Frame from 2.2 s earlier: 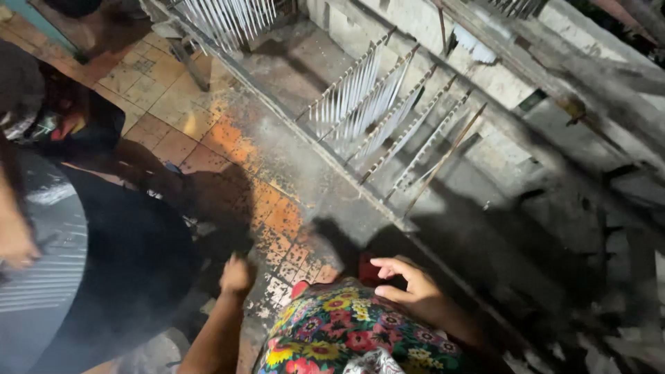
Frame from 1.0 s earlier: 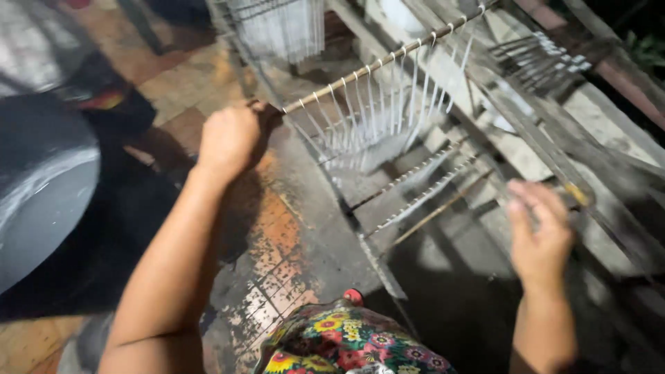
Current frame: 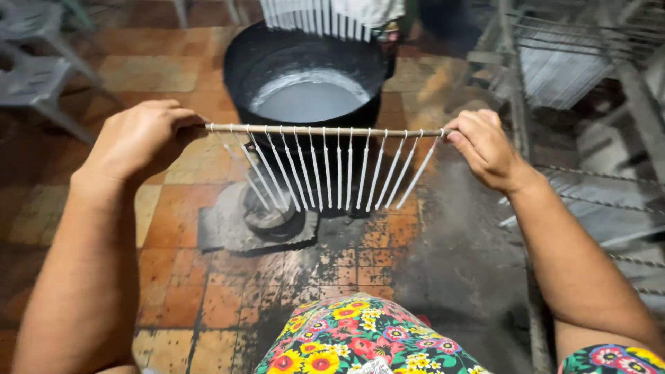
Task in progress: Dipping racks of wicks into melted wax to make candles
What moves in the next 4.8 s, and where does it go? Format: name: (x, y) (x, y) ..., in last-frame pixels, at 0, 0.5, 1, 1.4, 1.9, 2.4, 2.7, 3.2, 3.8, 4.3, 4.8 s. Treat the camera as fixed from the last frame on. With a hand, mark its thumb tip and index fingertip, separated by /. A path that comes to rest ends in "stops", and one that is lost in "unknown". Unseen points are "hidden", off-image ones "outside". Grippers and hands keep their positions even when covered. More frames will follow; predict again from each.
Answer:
wooden stick with hanging candle wicks: (324, 156) (208, 193) (166, 193) (152, 190) (120, 170) (119, 184) (124, 196) (121, 208) (116, 217) (135, 194) (119, 204)
left hand: (197, 131)/(204, 129) (308, 142)/(304, 138) (284, 144)/(280, 141) (298, 141)/(291, 138) (291, 160)/(285, 149) (290, 162)/(284, 169) (291, 167)/(288, 170) (290, 168)/(287, 166) (288, 177)/(281, 178) (273, 207)/(278, 199) (289, 173)/(289, 173)
right hand: (452, 135)/(444, 136) (361, 135)/(359, 135) (321, 137)/(324, 143) (320, 133)/(321, 140) (301, 133)/(302, 141) (293, 139)/(298, 147) (297, 144)/(300, 155) (293, 146)/(294, 158) (290, 157)/(291, 165) (308, 145)/(305, 159) (295, 155)/(294, 163)

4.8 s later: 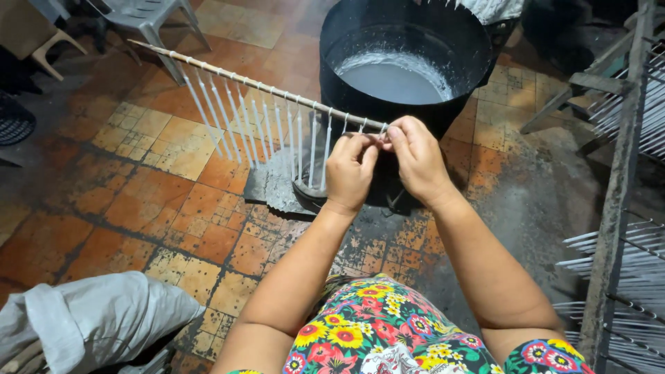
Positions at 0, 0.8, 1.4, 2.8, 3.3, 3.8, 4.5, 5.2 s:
wooden stick with hanging candle wicks: (272, 114) (286, 105) (347, 89) (398, 140) (450, 13) (406, 68) (381, 98) (376, 113)
left hand: (377, 143)/(377, 142) (386, 143)/(387, 136) (267, 64)/(259, 57) (379, 125)/(376, 116) outside unknown
right hand: (392, 125)/(385, 134) (405, 101)/(400, 116) (488, 58)/(484, 71) (508, 132)/(501, 138) (654, 76)/outside (569, 159)/(584, 149) (471, 129)/(478, 118) (444, 87)/(446, 75)

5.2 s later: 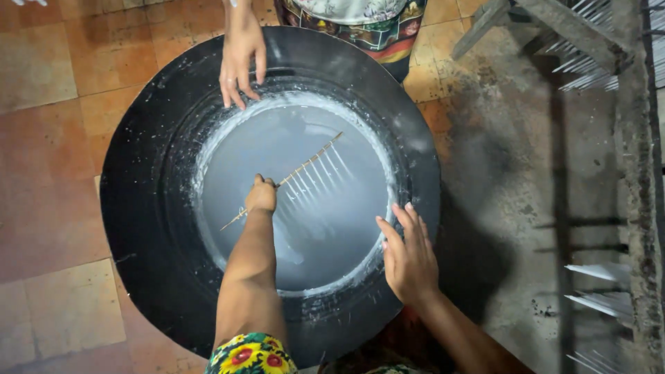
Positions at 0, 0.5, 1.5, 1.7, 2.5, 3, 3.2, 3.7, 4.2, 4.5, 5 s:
wooden stick with hanging candle wicks: (288, 187) (284, 191) (279, 221) (272, 305) (254, 351) outside outside outside outside outside (297, 368)
left hand: (276, 187)/(271, 188) (265, 188)/(269, 191) (215, 204)/(198, 201) (198, 276)/(166, 265) (523, 161)/(483, 114) outside/(593, 220) (562, 332)/(510, 273) outside/(403, 340) unknown
right hand: (385, 240)/(379, 218) (387, 243)/(378, 222) (465, 199)/(468, 193) (503, 189)/(497, 143) (595, 158)/(622, 124) outside/(664, 189) outside outside outside outside (654, 164)/(662, 131)

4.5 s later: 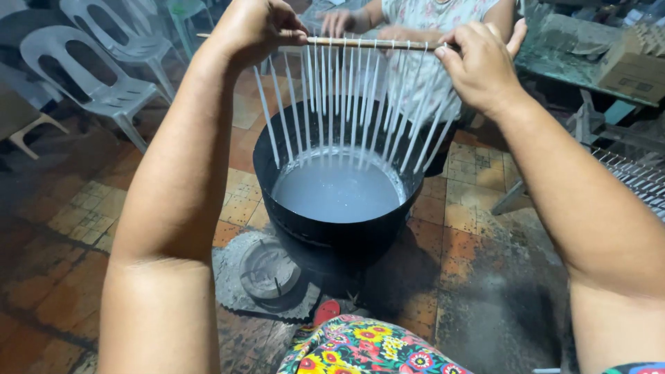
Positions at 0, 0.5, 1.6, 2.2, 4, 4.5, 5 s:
wooden stick with hanging candle wicks: (332, 83) (338, 93) (330, 199) (338, 211) hidden hidden hidden
left hand: (307, 41)/(305, 35) (327, 71)/(329, 67) (324, 185)/(318, 188) (332, 203)/(332, 207) unknown
right hand: (439, 50)/(443, 49) (434, 63)/(440, 62) (375, 200)/(379, 187) (374, 205)/(373, 189) (350, 216)/(356, 216) (355, 216)/(356, 216) (358, 222)/(360, 221)

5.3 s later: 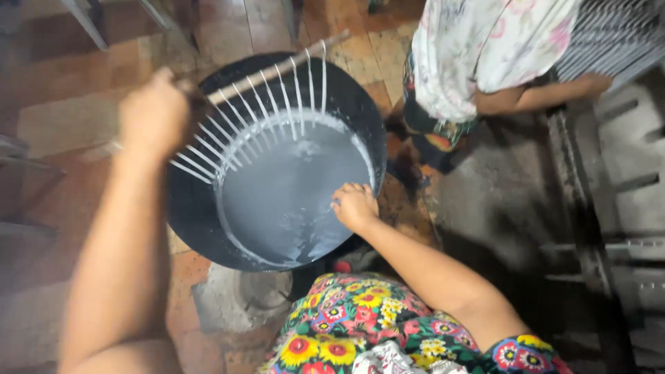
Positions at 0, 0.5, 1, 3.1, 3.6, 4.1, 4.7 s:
wooden stick with hanging candle wicks: (239, 109) (289, 205) (294, 203) (160, 116) (179, 117) (190, 133) (268, 188)
left hand: (202, 111)/(192, 99) (281, 202)/(278, 202) (287, 202)/(284, 204) (32, 69)/(33, 59) (92, 97)/(78, 77) (170, 83)/(170, 77) (259, 185)/(252, 186)
right hand: (333, 206)/(335, 201) (340, 216)/(336, 215) (343, 219)/(337, 222) unknown

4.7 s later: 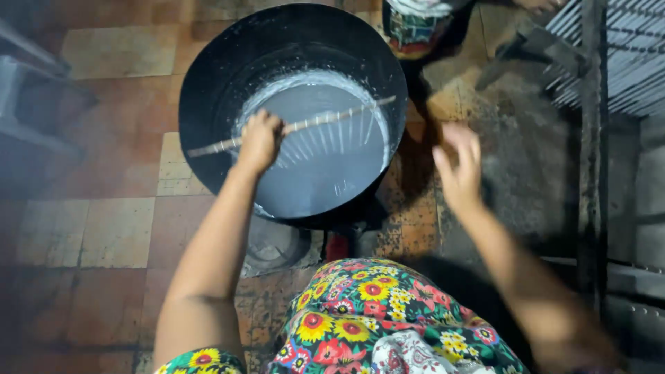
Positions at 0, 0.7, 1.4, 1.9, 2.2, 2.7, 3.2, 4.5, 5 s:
wooden stick with hanging candle wicks: (296, 135) (310, 162) (299, 145) (258, 59) (249, 33) (239, 34) (231, 30) (245, 55) (290, 103)
left hand: (288, 130)/(281, 130) (305, 155)/(307, 156) (295, 140)/(292, 141) (247, 35)/(237, 31) outside outside outside (216, 15)/(206, 20) (266, 91)/(264, 87)
right hand: (434, 152)/(442, 134) (449, 312)/(454, 307) (415, 212)/(420, 194) (434, 221)/(434, 204) (443, 233)/(442, 216) (445, 236)/(443, 220) (441, 237)/(439, 221) (421, 238)/(416, 225) (401, 234)/(395, 217)

